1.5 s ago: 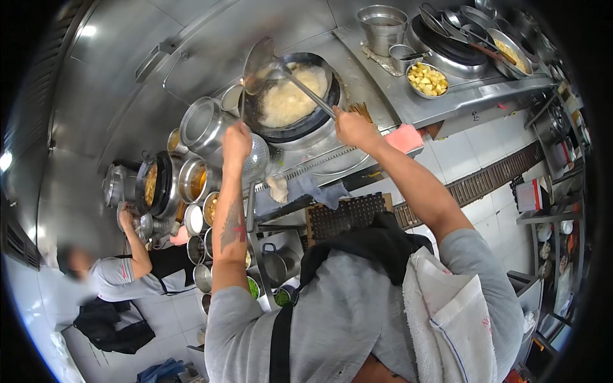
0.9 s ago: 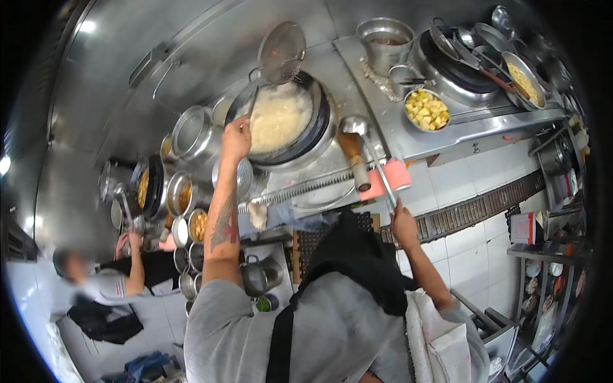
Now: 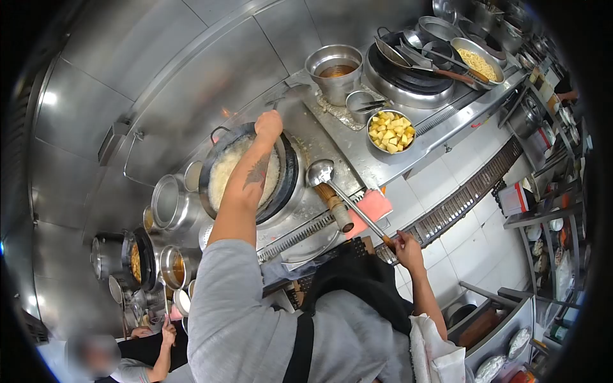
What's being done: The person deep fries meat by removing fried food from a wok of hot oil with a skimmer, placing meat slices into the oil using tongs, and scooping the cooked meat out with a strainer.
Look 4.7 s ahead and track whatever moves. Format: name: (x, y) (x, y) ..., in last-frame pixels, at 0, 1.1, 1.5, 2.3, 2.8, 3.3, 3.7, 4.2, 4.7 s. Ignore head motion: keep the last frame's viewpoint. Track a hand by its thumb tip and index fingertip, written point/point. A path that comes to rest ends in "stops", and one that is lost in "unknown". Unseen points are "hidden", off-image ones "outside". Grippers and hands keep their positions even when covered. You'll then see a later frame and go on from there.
long-handled wire mesh strainer: (274, 103) (333, 60) stops
steel ladle with wooden grip: (347, 199) (345, 201) (353, 212) stops
left hand: (269, 110)/(266, 111) (323, 294)/(316, 288) (311, 311)/(307, 300) (322, 349)/(320, 336) (328, 335)/(324, 323) (320, 307)/(315, 302) (293, 275)/(296, 274) (321, 280)/(326, 283) (326, 287)/(325, 296)
right hand: (398, 240)/(401, 232) (378, 269)/(377, 257) (337, 299)/(336, 288) (398, 344)/(401, 340) (410, 317)/(411, 321) (409, 284)/(408, 284) (400, 287)/(403, 287) (341, 296)/(343, 291) (333, 295)/(340, 287)

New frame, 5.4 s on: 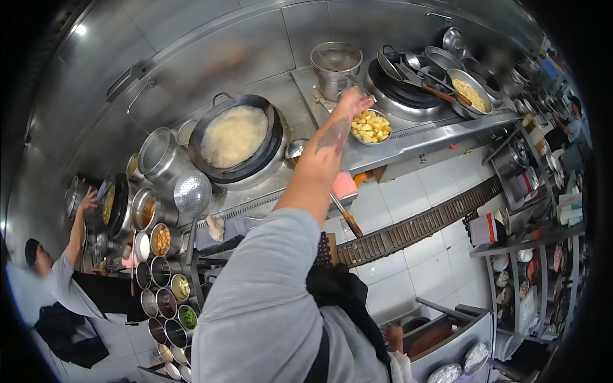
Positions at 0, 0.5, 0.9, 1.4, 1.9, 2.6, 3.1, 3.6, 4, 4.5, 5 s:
long-handled wire mesh strainer: (336, 57) (281, 37) (221, 136) (179, 129) (225, 137) (217, 131) (218, 136) (203, 128) (186, 120) (225, 150) (225, 133)
steel ladle with wooden grip: (332, 196) (332, 196) (332, 196) (315, 179) (323, 168) (238, 138) (236, 145) (239, 145) (251, 130) (256, 155) (237, 153)
batch of meat slices: hidden hidden hidden hidden hidden (213, 140) (210, 143) (199, 144) (203, 143) (209, 143) (214, 142)
left hand: (356, 84)/(359, 90) (285, 108)/(290, 104) (188, 204)/(189, 198) (162, 188)/(164, 185) (202, 183)/(206, 181) (196, 181)/(200, 178) (201, 182)/(204, 180) (183, 177)/(188, 180) (158, 173)/(161, 176) (180, 192)/(189, 190) (196, 193)/(201, 192)
right hand: (388, 324)/(384, 327) (377, 316)/(379, 313) (374, 285)/(371, 282) (329, 233)/(335, 223) (338, 218)/(345, 221) (260, 176)/(263, 166) (247, 179)/(251, 175) (256, 182)/(260, 174) (268, 162)/(274, 168) (264, 185)/(267, 191) (253, 185)/(259, 182)

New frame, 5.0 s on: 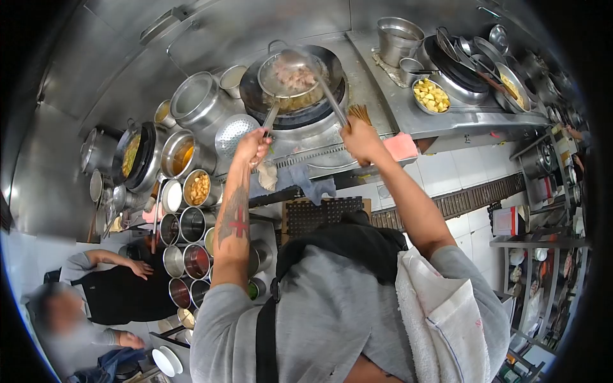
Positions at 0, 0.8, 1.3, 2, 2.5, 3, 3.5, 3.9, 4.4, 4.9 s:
long-handled wire mesh strainer: (289, 76) (279, 68) (283, 50) (349, 7) (341, 5) (227, 62) (237, 68) (263, 42) (241, 61) (284, 89)
steel ladle with wooden grip: (326, 90) (329, 80) (322, 76) (393, 120) (393, 118) (371, 135) (371, 135) (371, 135) (382, 131) (379, 89)
left hand: (262, 130)/(268, 129) (256, 118)/(258, 120) (252, 98)/(251, 100) (343, 37)/(339, 37) (305, 44)/(307, 48) (213, 116)/(214, 116) (225, 107)/(228, 110) (221, 98)/(224, 98) (208, 98)/(209, 101) (227, 123)/(235, 124)
right hand: (348, 124)/(351, 122) (335, 112)/(336, 119) (347, 113)/(351, 111) (414, 167)/(416, 166) (414, 150)/(416, 144) (573, 146)/(578, 133) unknown

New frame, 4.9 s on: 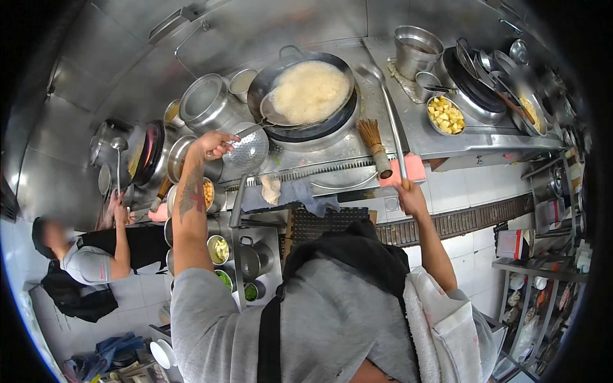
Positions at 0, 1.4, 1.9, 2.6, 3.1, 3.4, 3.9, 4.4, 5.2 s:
long-handled wire mesh strainer: (290, 105) (308, 94) (287, 91) (315, 85) (310, 99) (295, 88) (278, 65) (414, 36) (420, 37)
steel ladle with wooden grip: (390, 113) (363, 96) (364, 94) (374, 95) (342, 95) (340, 101) (397, 154) (393, 167) (391, 157)
batch of meat slices: hidden (308, 95) (290, 91) (314, 84) (309, 97) (295, 86) (276, 65) (415, 35) (420, 36)
left hand: (229, 139)/(238, 140) (285, 143)/(291, 143) (273, 134)/(276, 134) (285, 135)/(291, 134) (273, 158)/(279, 153) (264, 153)/(271, 150) (239, 132)/(246, 130) (428, 63)/(429, 64) (396, 227)/(390, 223)
right hand: (395, 185)/(399, 193) (377, 154)/(379, 149) (377, 157)/(378, 154) (387, 155)/(388, 153) (365, 148)/(370, 140) (353, 162)/(358, 157) (406, 208)/(410, 202) (424, 210)/(435, 199) (434, 283)/(437, 281)

